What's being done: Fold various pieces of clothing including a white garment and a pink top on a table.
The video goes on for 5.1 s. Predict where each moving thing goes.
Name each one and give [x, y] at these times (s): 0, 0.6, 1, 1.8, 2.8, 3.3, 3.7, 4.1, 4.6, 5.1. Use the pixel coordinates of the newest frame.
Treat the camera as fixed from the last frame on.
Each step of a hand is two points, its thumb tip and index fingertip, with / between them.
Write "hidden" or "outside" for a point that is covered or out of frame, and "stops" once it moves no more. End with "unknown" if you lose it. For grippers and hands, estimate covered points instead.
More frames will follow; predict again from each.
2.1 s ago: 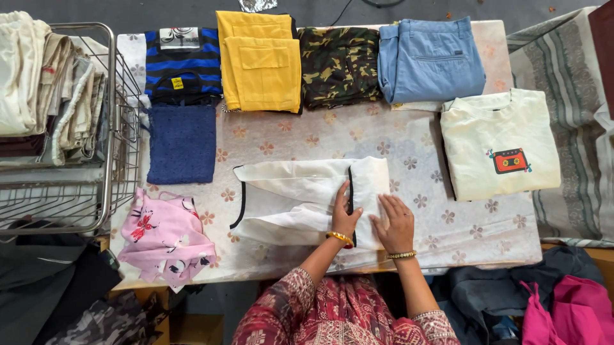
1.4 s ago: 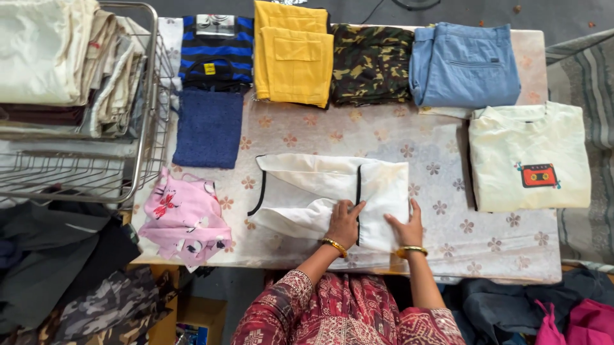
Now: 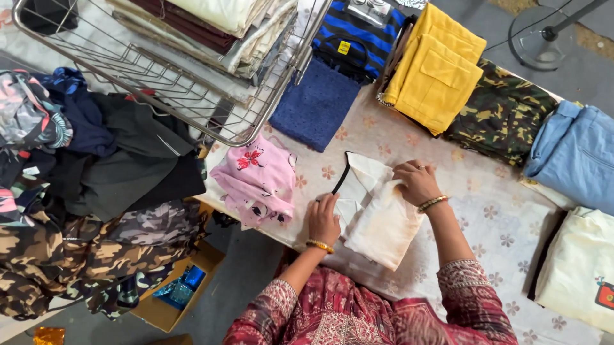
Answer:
white tank top with black trim: [376, 209] [372, 207] [374, 203] [369, 204] [365, 203] [446, 197] [435, 209] [436, 208] [438, 200] [442, 201]
left hand: [340, 214]/[338, 195] [328, 217]/[321, 217] [323, 212]/[323, 200] [360, 240]/[345, 219] [332, 217]/[317, 206] [403, 214]/[416, 193] [385, 232]/[398, 226] [424, 175]/[420, 154] [422, 163]/[425, 142] [412, 202]/[405, 184]
right hand: [401, 188]/[394, 180] [402, 184]/[398, 175] [404, 178]/[403, 171] [389, 180]/[389, 174] [352, 161]/[352, 151] [490, 230]/[496, 218] [463, 261]/[467, 247] [483, 195]/[493, 190] [479, 193]/[491, 184] [483, 233]/[473, 227]

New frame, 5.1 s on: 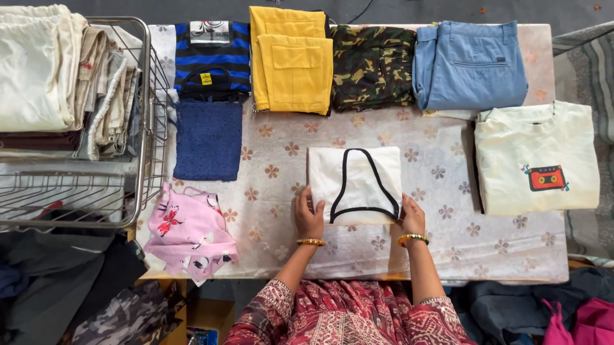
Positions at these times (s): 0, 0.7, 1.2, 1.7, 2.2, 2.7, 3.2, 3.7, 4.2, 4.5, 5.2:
white tank top with black trim: [355, 185] [355, 198] [353, 198] [356, 196] [354, 194] [351, 182] [350, 186] [349, 203] [348, 214] [347, 230] [396, 244]
left hand: [323, 200]/[310, 187] [315, 209]/[309, 196] [320, 198]/[319, 179] [320, 198]/[316, 177] [333, 196]/[346, 186] [351, 198]/[349, 170] [348, 197]/[340, 169] [324, 230]/[325, 224] [317, 222]/[312, 210] [318, 237]/[314, 222] [358, 259]/[363, 222]
right hand: [406, 196]/[398, 193] [394, 205]/[393, 203] [388, 200]/[386, 196] [391, 204]/[392, 202] [365, 195]/[370, 173] [348, 191]/[361, 163] [354, 195]/[363, 168] [384, 227]/[384, 218] [375, 221]/[382, 206] [376, 238]/[375, 233] [436, 254]/[434, 245]

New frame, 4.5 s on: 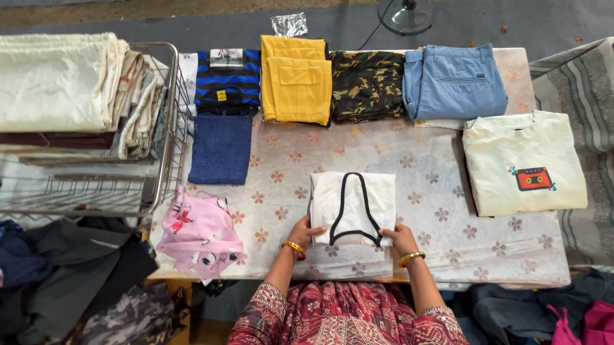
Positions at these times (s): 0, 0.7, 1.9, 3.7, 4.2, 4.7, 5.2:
white tank top with black trim: [353, 208] [397, 210] [533, 139] [542, 166] stops
magenta strappy top: [587, 324] [587, 324] [587, 324] hidden [321, 142] [366, 199] [375, 222]
left hand: [326, 228]/[322, 217] [365, 240]/[367, 210] [480, 194]/[463, 155] [311, 229]/[313, 220] [298, 199]/[294, 198] [357, 266]/[353, 259] [323, 239]/[319, 240]
right hand: [381, 230]/[380, 227] [439, 240]/[437, 233] [552, 179]/[561, 175] unknown

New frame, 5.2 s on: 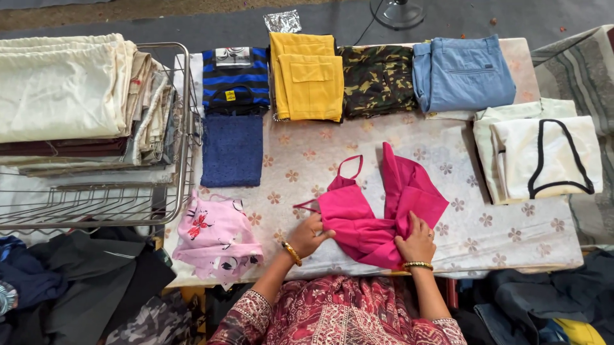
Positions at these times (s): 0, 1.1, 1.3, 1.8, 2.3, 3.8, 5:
magenta strappy top: [382, 216] [356, 187] [358, 188] [357, 189] [351, 172] [358, 177] [404, 125]
left hand: [336, 234]/[330, 235] [302, 206]/[320, 178] [299, 216]/[313, 188] [283, 205]/[295, 198] [279, 155]/[275, 154] [277, 221]/[279, 210] [271, 125]/[270, 123]
right hand: [397, 238]/[411, 212] [386, 261]/[391, 238] [381, 262]/[382, 229] [387, 260]/[395, 237] [447, 208]/[444, 202] [424, 229]/[422, 212] [557, 154]/[560, 152]

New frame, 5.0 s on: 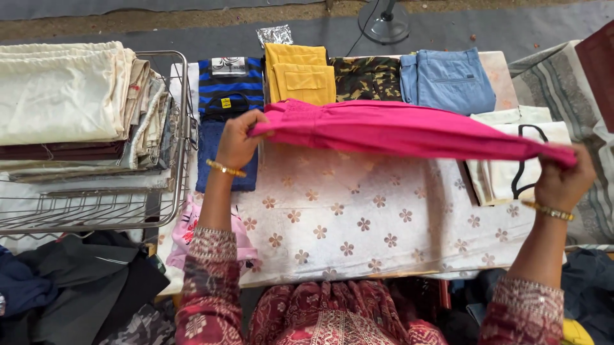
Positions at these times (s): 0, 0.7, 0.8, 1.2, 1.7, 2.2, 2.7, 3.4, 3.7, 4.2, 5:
magenta strappy top: [398, 130] [365, 185] [365, 185] [365, 188] [365, 187] [367, 185] [365, 188] stops
left hand: [270, 130]/[269, 129] [283, 228]/[283, 220] [278, 229]/[281, 220] [279, 228]/[278, 220] [281, 218]/[280, 214] [279, 208]/[281, 206] [289, 221]/[286, 203] [289, 218]/[286, 206] [322, 228]/[324, 206] [332, 240]/[330, 219] [398, 148]/[395, 130]
right hand: [543, 158]/[546, 155] [444, 240]/[447, 230] [447, 233]/[450, 227] [449, 224]/[451, 225] [459, 212]/[457, 209] [464, 206]/[460, 208] [431, 225]/[441, 213] [443, 229]/[455, 219] [390, 217]/[399, 198] [414, 219]/[432, 203] [389, 207]/[402, 190]

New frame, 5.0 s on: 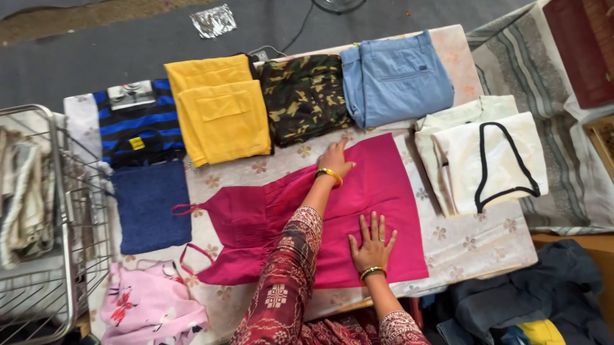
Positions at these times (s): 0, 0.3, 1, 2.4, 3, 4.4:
magenta strappy top: [321, 218] [317, 236] [319, 235] [313, 239] [315, 237] [307, 231]
left hand: [354, 164]/[349, 142] [367, 212]/[382, 200] [340, 228]/[361, 216] [294, 242]/[293, 216] [292, 240]/[291, 217] [352, 259]/[357, 230]
right hand: [350, 234]/[362, 213] [350, 238]/[364, 221] [390, 241]/[389, 230] [392, 255]/[390, 252] [371, 229]/[388, 210] [381, 222]/[388, 206]

